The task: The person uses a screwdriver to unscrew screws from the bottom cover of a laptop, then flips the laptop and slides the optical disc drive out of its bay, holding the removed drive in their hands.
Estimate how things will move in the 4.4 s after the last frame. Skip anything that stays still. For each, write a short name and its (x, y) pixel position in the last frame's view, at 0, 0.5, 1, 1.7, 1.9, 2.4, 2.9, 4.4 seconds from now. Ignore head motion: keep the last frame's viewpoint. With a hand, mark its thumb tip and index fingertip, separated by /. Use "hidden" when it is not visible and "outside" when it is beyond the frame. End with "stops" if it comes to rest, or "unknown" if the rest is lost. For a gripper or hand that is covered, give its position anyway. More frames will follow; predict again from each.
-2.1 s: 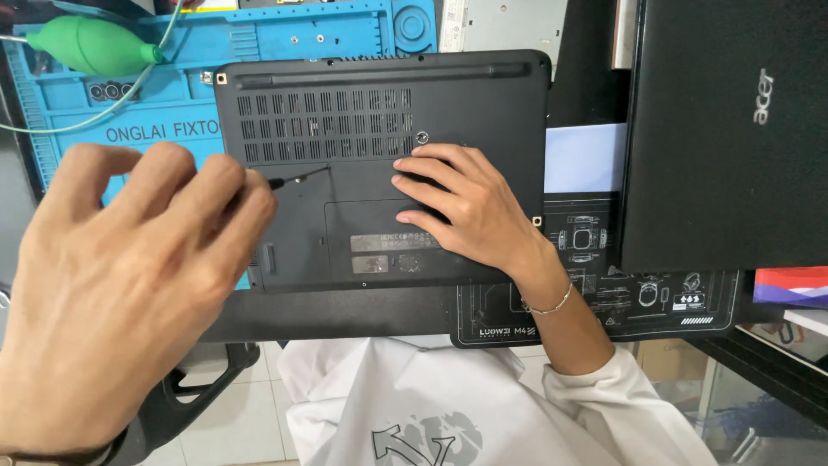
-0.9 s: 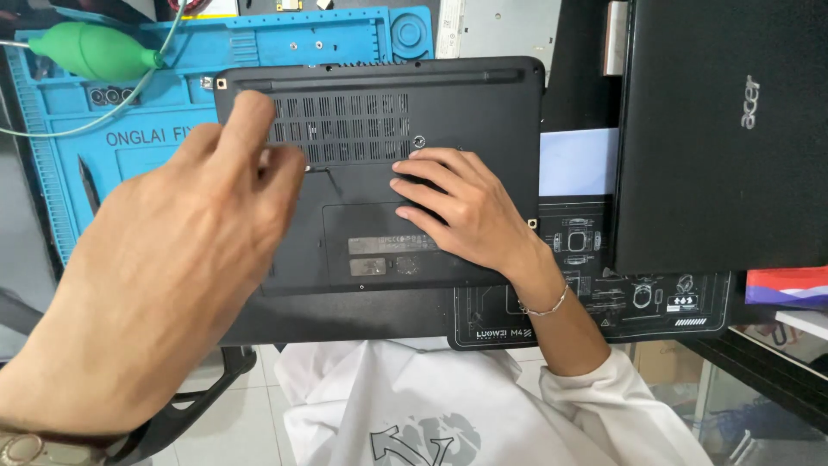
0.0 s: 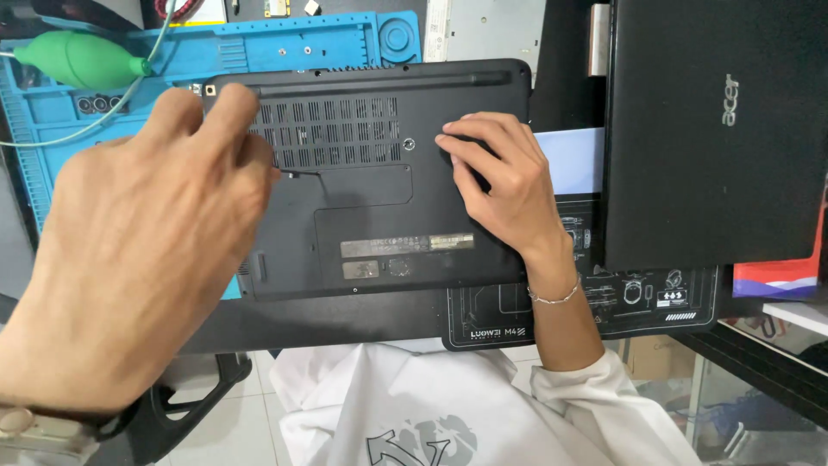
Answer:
black-handled screwdriver: (274, 172) (357, 163) (362, 162) (340, 174) (335, 179) (335, 180) (340, 183) (380, 158)
left hand: (246, 196)/(211, 177) (334, 179)/(303, 187) (339, 178)/(312, 180) (310, 192)/(283, 195) (303, 198)/(276, 201) (304, 198)/(279, 202) (306, 200)/(284, 201) (332, 208)/(356, 169)
right hand: (455, 156)/(443, 142) (493, 141)/(475, 120) (460, 153)/(462, 148) (441, 160)/(449, 153) (442, 159)/(446, 152) stops

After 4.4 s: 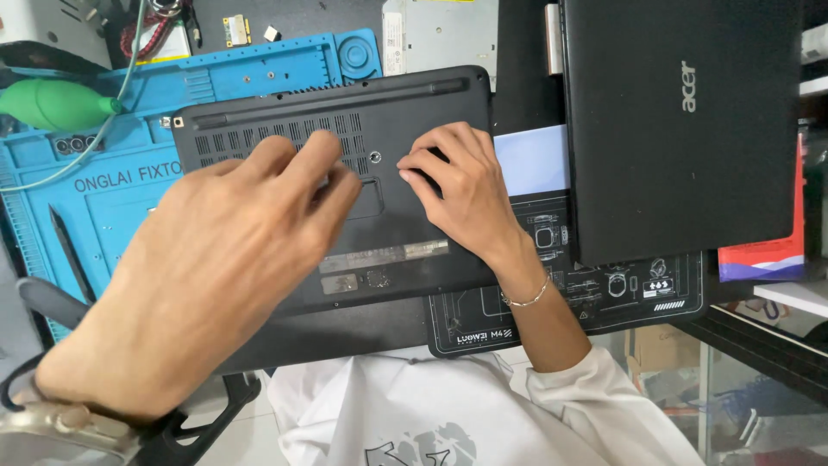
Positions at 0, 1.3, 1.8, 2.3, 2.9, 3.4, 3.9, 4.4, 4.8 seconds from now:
black-handled screwdriver: (331, 179) hidden hidden hidden (298, 197) (283, 203) (277, 211) (91, 218) (100, 219)
left hand: (288, 230)/(308, 191) (336, 203)/(325, 203) (339, 201)/(328, 198) (332, 202)/(323, 199) (279, 216)/(241, 219) (251, 220)/(234, 216) (237, 225)/(232, 208) (37, 250)/(65, 224) (56, 238)/(74, 228)
right hand: (405, 175)/(407, 169) (411, 179)/(409, 164) (411, 177)/(411, 166) (409, 172)/(411, 163) (406, 171)/(406, 160) (404, 181)/(406, 168) (393, 199)/(393, 174) (386, 204)/(388, 177) (388, 195)/(385, 174)

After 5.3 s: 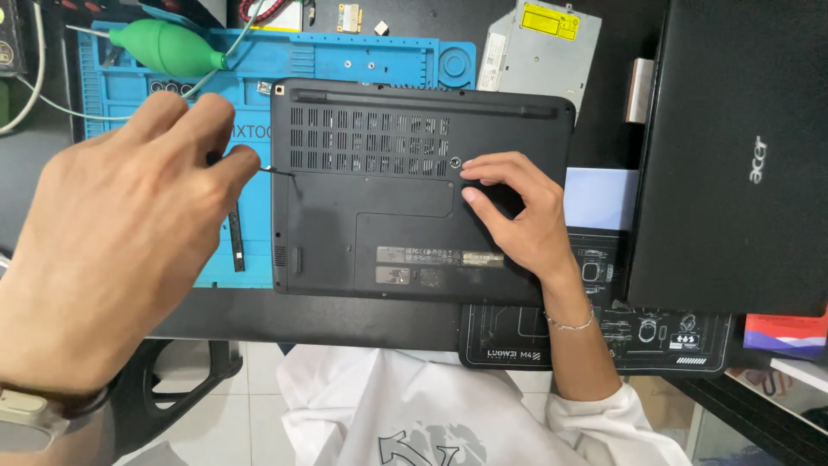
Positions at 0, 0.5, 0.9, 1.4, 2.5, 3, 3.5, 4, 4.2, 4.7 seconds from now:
black-handled screwdriver: (239, 163) (251, 171) (243, 172) (247, 168) (252, 175) (245, 178) (257, 179) (161, 183) (190, 175) (219, 198)
left hand: (206, 197)/(220, 184) (238, 211)/(213, 170) (248, 199)/(206, 176) (245, 186)/(207, 176) (235, 177)/(197, 184) (231, 182)/(182, 197) (237, 188)/(187, 197) (161, 201)/(138, 211) (184, 200)/(177, 210) (135, 225)/(143, 227)

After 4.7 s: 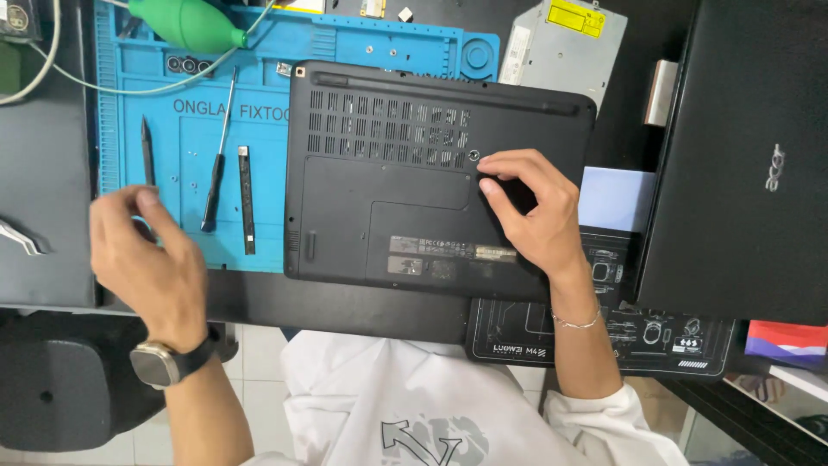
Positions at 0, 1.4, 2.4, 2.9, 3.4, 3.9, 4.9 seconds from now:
black Acer laptop: (433, 184) (446, 212) outside outside (213, 365) (466, 260) (467, 254)
silver optical disc drive: (563, 54) (563, 54) (563, 54) (563, 54) (563, 54) (563, 54) (560, 75)
left hand: (151, 199)/(159, 202) (329, 176)/(304, 148) outside unknown
right hand: (486, 180)/(486, 167) (579, 229)/(616, 181) outside outside/(101, 399) (382, 274)/(371, 242) (610, 274)/(587, 259) (599, 260)/(601, 248)

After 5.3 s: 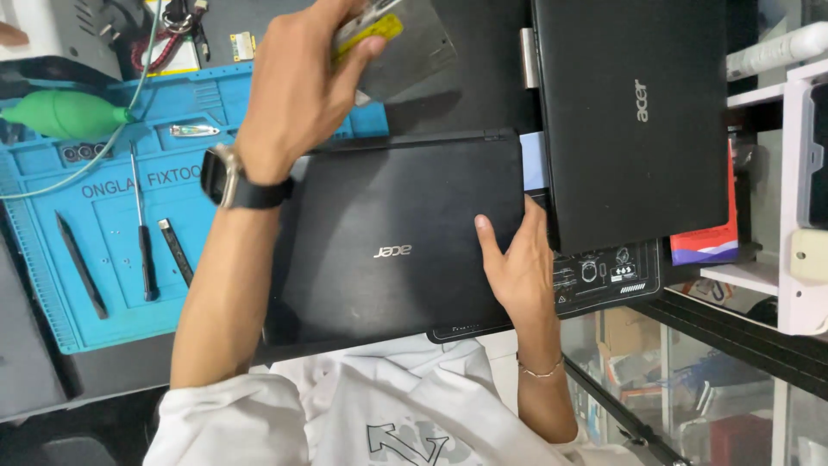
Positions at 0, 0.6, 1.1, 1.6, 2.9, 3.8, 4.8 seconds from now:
silver optical disc drive: (395, 47) (235, 268) (261, 309) (202, 304) (119, 276) (125, 272) (136, 269)
left hand: (379, 52)/(365, 23) (237, 281)/(254, 280) (231, 290)/(226, 296) (140, 282)/(227, 254) (127, 250)/(132, 229) (141, 243)/(122, 229) (145, 241)/(136, 241)
right hand: (482, 219)/(516, 198) (477, 218)/(521, 211) (361, 264)/(357, 227) (336, 289)/(333, 301) (354, 222)/(348, 189) stops

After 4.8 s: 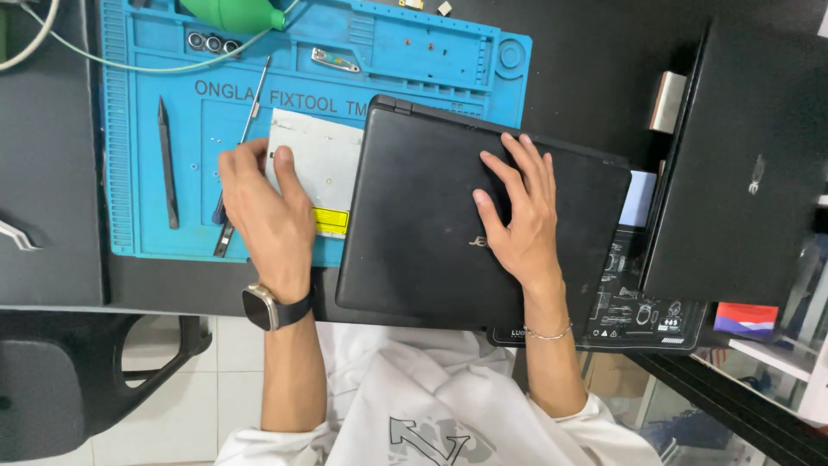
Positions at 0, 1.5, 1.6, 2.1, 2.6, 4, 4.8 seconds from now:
silver optical disc drive: (320, 176) (281, 158) (224, 141) (348, 220) (280, 151) (307, 160) (305, 164)
left hand: (284, 150)/(271, 148) (223, 132)/(213, 129) (172, 129)/(162, 126) (278, 220)/(288, 198) (240, 151)/(230, 143) (278, 163)/(269, 155) (269, 165)/(264, 157)
right hand: (478, 192)/(485, 157) (475, 192)/(483, 156) (476, 192)/(482, 157) (404, 229)/(382, 206) (465, 199)/(469, 174) (472, 204)/(469, 187) (469, 205)/(468, 187)

